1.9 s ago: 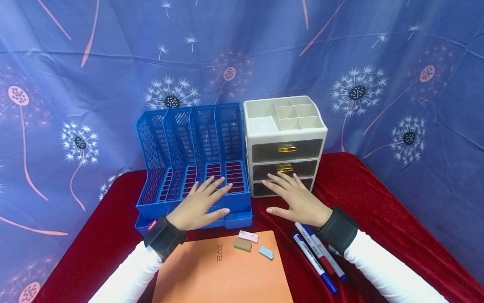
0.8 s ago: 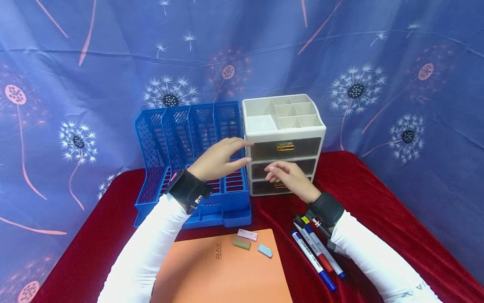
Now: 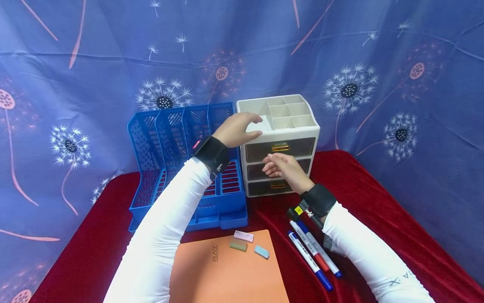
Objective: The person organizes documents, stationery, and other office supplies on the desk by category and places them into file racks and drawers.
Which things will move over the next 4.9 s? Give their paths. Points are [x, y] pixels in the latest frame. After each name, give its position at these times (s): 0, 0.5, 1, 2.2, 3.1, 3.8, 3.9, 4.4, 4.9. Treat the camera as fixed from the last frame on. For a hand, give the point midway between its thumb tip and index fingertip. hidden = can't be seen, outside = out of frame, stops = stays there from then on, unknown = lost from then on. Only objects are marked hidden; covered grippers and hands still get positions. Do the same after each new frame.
translucent drawer with gold handle: [280, 149] [280, 149] [280, 148] [284, 157] [288, 165] stops
right hand: [270, 159] [278, 151] [278, 150] [285, 168] [290, 182] [292, 187] [291, 188] [295, 205] [311, 219]

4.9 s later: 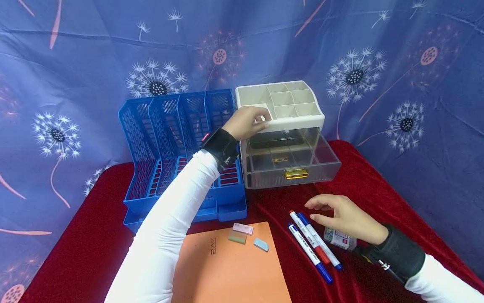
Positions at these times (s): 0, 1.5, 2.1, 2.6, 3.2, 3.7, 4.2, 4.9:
blue-capped white marker: [319, 241] [315, 237] [313, 236] [312, 228] [302, 225] [292, 215] [294, 190] [295, 153]
right hand: [314, 215] [315, 233] [313, 230] [307, 220] [296, 221] [286, 218] [284, 194] [286, 158]

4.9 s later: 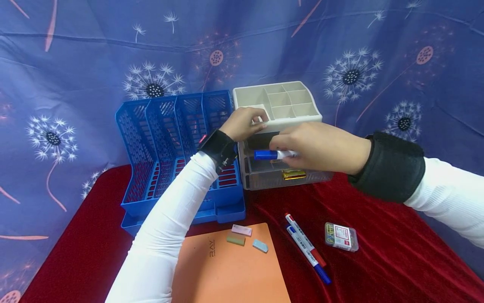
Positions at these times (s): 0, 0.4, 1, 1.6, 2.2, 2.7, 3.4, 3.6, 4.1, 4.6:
blue-capped white marker: [293, 154] [292, 151] [288, 162] [288, 166] stops
right hand: [284, 159] [287, 155] [281, 163] [284, 167] [285, 169] [285, 169] [285, 164] [288, 160] [294, 158] [297, 174]

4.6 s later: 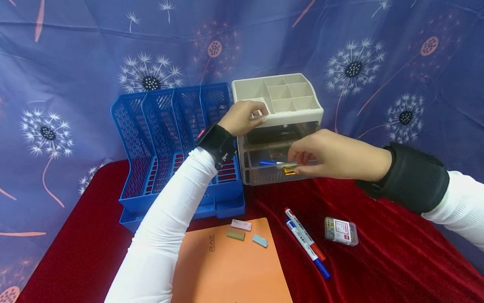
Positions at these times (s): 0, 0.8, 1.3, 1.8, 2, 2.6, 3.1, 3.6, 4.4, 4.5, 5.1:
red-capped white marker: [305, 234] [305, 234] [305, 234] [303, 232] [302, 232] [302, 231] [296, 232] [290, 222] [291, 196] [293, 190] [302, 147]
right hand: [298, 170] [298, 222] [309, 231] [308, 238] [308, 238] [307, 236] [303, 239] [295, 230] [301, 205] [302, 198] [315, 153]

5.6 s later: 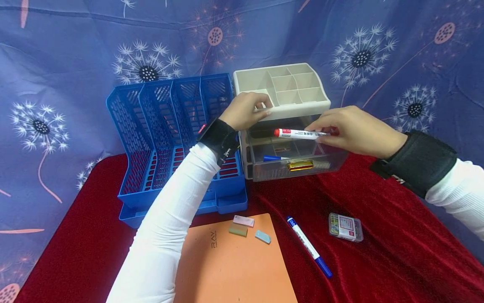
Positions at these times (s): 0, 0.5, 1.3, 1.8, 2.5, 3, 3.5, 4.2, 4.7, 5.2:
red-capped white marker: [307, 134] [298, 133] [295, 148] [295, 152] [294, 156] stops
right hand: [319, 137] [309, 137] [305, 149] [303, 153] [302, 158] [304, 157] [305, 156] [311, 143] [308, 178] [305, 226]

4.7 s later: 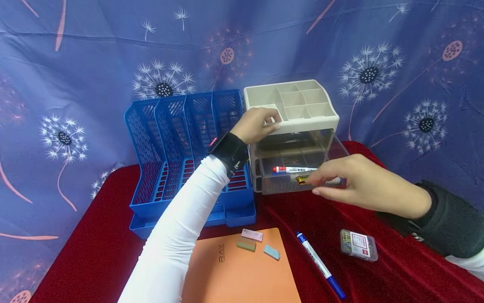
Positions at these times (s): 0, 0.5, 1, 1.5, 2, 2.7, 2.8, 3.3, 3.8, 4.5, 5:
blue-capped white marker: [321, 265] [321, 265] [319, 264] [314, 263] [313, 263] [314, 265] [315, 263] [319, 260] [321, 254] [321, 238] [323, 228]
right hand: [318, 191] [314, 239] [313, 264] [316, 266] [314, 267] [314, 266] [315, 266] [315, 263] [314, 258] [314, 244] [315, 235]

